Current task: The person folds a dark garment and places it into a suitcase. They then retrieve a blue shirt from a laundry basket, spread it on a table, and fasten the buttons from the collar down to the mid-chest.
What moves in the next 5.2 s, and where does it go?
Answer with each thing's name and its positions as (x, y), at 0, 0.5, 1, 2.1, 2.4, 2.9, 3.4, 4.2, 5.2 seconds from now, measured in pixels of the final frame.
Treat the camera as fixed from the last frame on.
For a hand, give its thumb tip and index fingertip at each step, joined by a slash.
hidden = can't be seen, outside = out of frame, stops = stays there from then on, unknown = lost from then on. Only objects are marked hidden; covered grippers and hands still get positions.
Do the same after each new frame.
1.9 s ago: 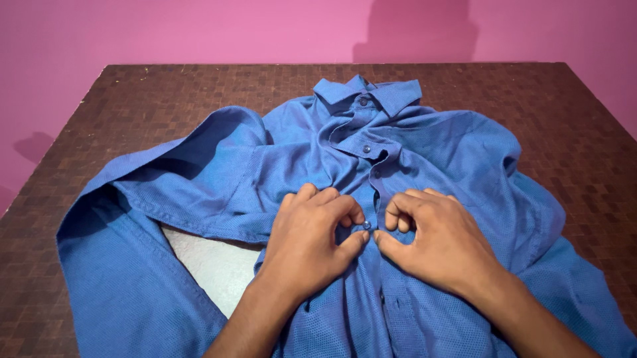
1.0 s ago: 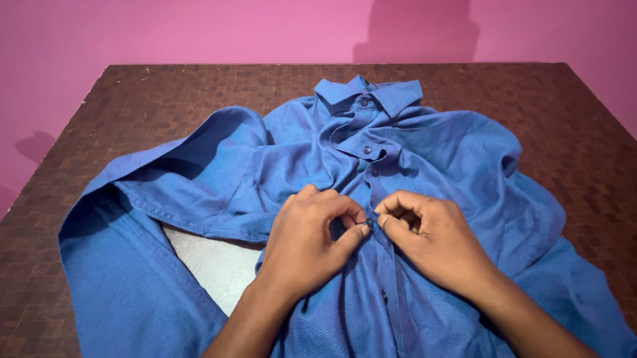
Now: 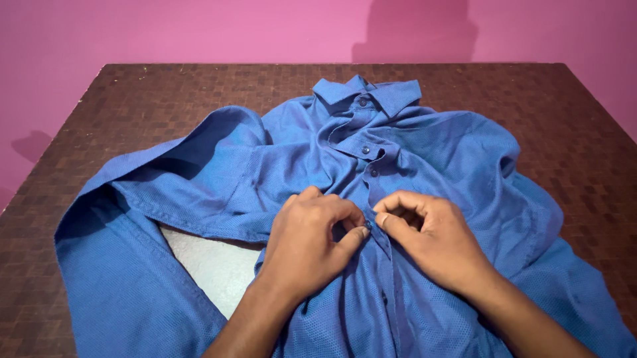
blue button-up shirt: (368, 204) (369, 203) (372, 203) (373, 202) (373, 203) (374, 202) (374, 194) stops
left hand: (364, 234)/(356, 228) (366, 231)/(359, 226) (367, 233)/(362, 227) (367, 222)/(362, 221) (366, 224)/(357, 222) (363, 216)/(355, 218) (363, 238)/(356, 219) (361, 232)/(346, 224) (365, 242)/(362, 229)
right hand: (380, 219)/(376, 222) (382, 219)/(378, 220) (388, 220)/(378, 223) (377, 230)/(384, 230) (379, 230)/(386, 230) (385, 228)/(386, 223) (394, 234)/(384, 192) (405, 225)/(412, 224) (398, 236)/(407, 223)

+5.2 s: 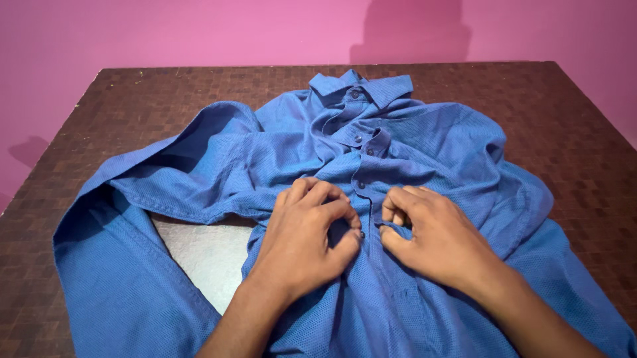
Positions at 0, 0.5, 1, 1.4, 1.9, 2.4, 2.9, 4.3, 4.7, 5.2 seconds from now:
left hand: (355, 240)/(352, 227) (359, 247)/(355, 228) (366, 251)/(358, 229) (365, 242)/(359, 228) (370, 244)/(359, 226) (369, 243)/(356, 229) (370, 242)/(359, 230) (365, 225)/(354, 224) stops
right hand: (388, 233)/(396, 219) (383, 231)/(382, 228) (382, 226)/(389, 220) (373, 235)/(378, 228) (380, 224)/(378, 232) (382, 226)/(376, 233) (379, 233)/(377, 236) (376, 226)/(382, 226) (378, 225)/(382, 227) (381, 223)/(380, 229)

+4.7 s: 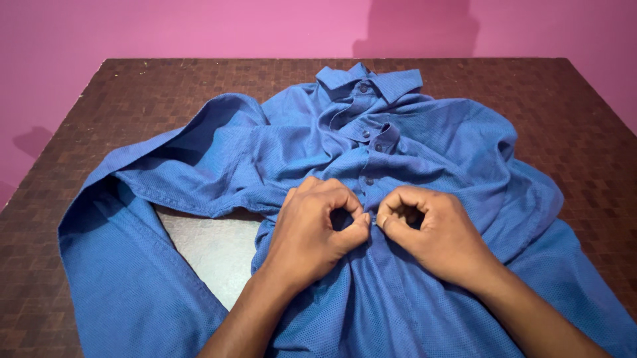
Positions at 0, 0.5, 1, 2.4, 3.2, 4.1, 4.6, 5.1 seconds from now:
left hand: (369, 224)/(354, 221) (369, 223)/(357, 221) (377, 235)/(355, 225) (321, 258)/(341, 230) (347, 250)/(350, 241) (321, 263)/(348, 257) (354, 294)/(338, 257) (335, 268)/(342, 252)
right hand: (383, 222)/(387, 224) (385, 220)/(385, 226) (382, 242)/(383, 211) (390, 277)/(383, 253) (359, 268)/(370, 253) (403, 209)/(406, 225) (407, 205)/(395, 211) (412, 270)/(405, 254)

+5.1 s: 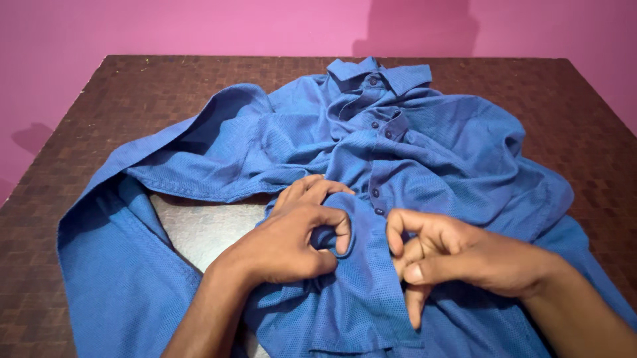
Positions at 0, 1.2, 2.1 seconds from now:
blue button-up shirt: (376, 185) (364, 191) (364, 190)
left hand: (330, 268)/(337, 252) (341, 268)/(348, 253) (370, 253)/(358, 243)
right hand: (406, 270)/(400, 254) (400, 273)/(400, 261) (383, 240)/(386, 245)

